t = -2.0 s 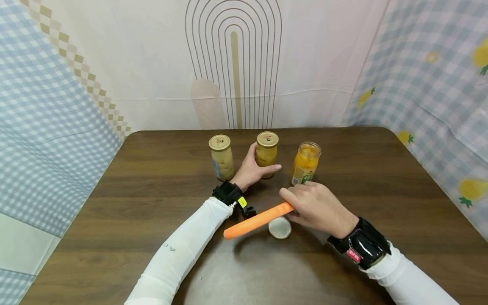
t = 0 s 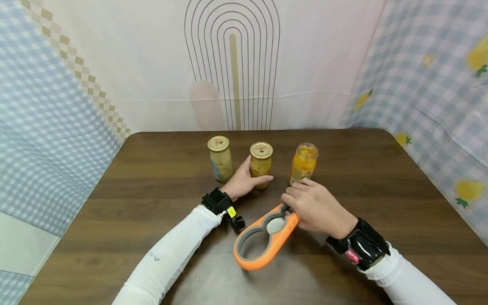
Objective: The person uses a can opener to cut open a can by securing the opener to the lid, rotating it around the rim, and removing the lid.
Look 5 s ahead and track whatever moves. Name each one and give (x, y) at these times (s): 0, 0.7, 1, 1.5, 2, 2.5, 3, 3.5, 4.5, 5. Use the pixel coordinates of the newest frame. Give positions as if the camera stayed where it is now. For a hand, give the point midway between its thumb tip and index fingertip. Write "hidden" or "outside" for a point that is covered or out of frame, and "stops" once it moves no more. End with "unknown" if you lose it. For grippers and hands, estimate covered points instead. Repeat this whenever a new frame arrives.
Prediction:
orange and gray jar opener: (269, 232) (269, 232) (269, 231) (269, 232) (269, 232) (269, 233) (268, 234) (266, 236) (255, 228) (247, 201)
glass jar of yellow fruit: (261, 168) (260, 169) (260, 170) (259, 172) (259, 176) (257, 181) (254, 186) (250, 196) stops
gold metal jar lid: (261, 150) (261, 151) (260, 152) (260, 154) (259, 158) (257, 164) (253, 169) (250, 180) stops
left hand: (270, 165) (270, 167) (270, 168) (270, 170) (270, 174) (268, 180) (264, 186) (260, 195) (262, 200) (268, 201)
right hand: (288, 207) (288, 206) (288, 205) (287, 204) (288, 203) (288, 204) (286, 203) (283, 200) (275, 194) (277, 176)

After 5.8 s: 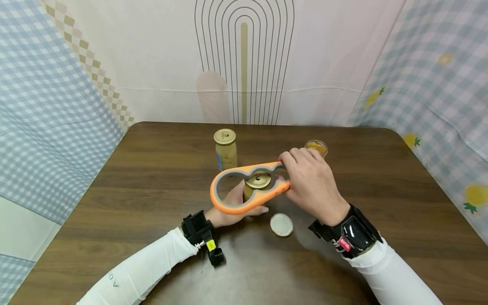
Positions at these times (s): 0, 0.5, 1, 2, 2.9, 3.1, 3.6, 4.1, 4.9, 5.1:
orange and gray jar opener: (253, 186) (251, 180) (251, 180) (252, 176) stops
right hand: (284, 168) (283, 165) (282, 167) (289, 180) (282, 183) (281, 184) (283, 182) stops

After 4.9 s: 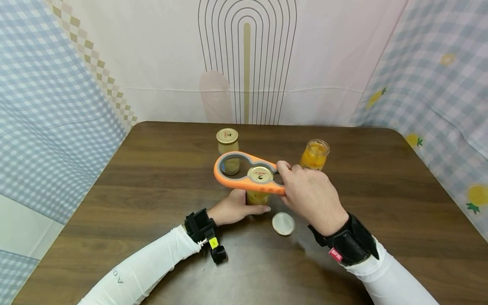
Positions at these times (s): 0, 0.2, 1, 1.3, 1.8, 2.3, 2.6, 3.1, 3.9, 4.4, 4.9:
right hand: (287, 180) (287, 179) (288, 180) (288, 180) (286, 180) (287, 179) (286, 178) (286, 178) (289, 174) (289, 170) (287, 167)

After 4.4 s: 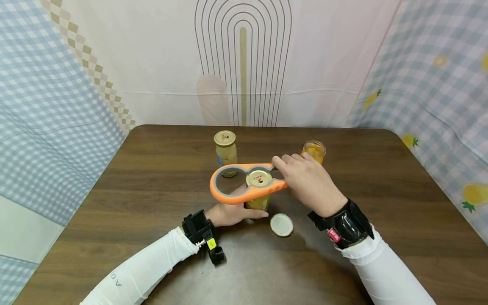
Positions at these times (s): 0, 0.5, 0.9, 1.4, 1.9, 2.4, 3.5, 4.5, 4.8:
right hand: (286, 171) (284, 168) (283, 169) (282, 170) (279, 166) (279, 163) (275, 158) (270, 155) (269, 155)

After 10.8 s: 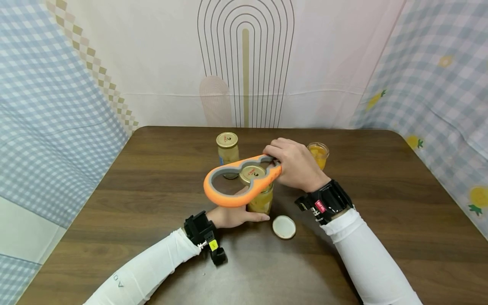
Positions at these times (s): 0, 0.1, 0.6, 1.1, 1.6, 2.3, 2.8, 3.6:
orange and gray jar opener: (247, 178) (248, 174) (247, 164) (251, 160) (252, 155) (260, 156) (259, 159) (258, 166)
gold metal jar lid: (253, 175) (255, 171) (255, 159) (258, 162) (262, 164) (271, 160) (269, 160) (268, 166)
left hand: (271, 192) (270, 191) (271, 199) stops
right hand: (270, 161) (269, 158) (274, 154) (282, 154) (280, 158) (287, 161) stops

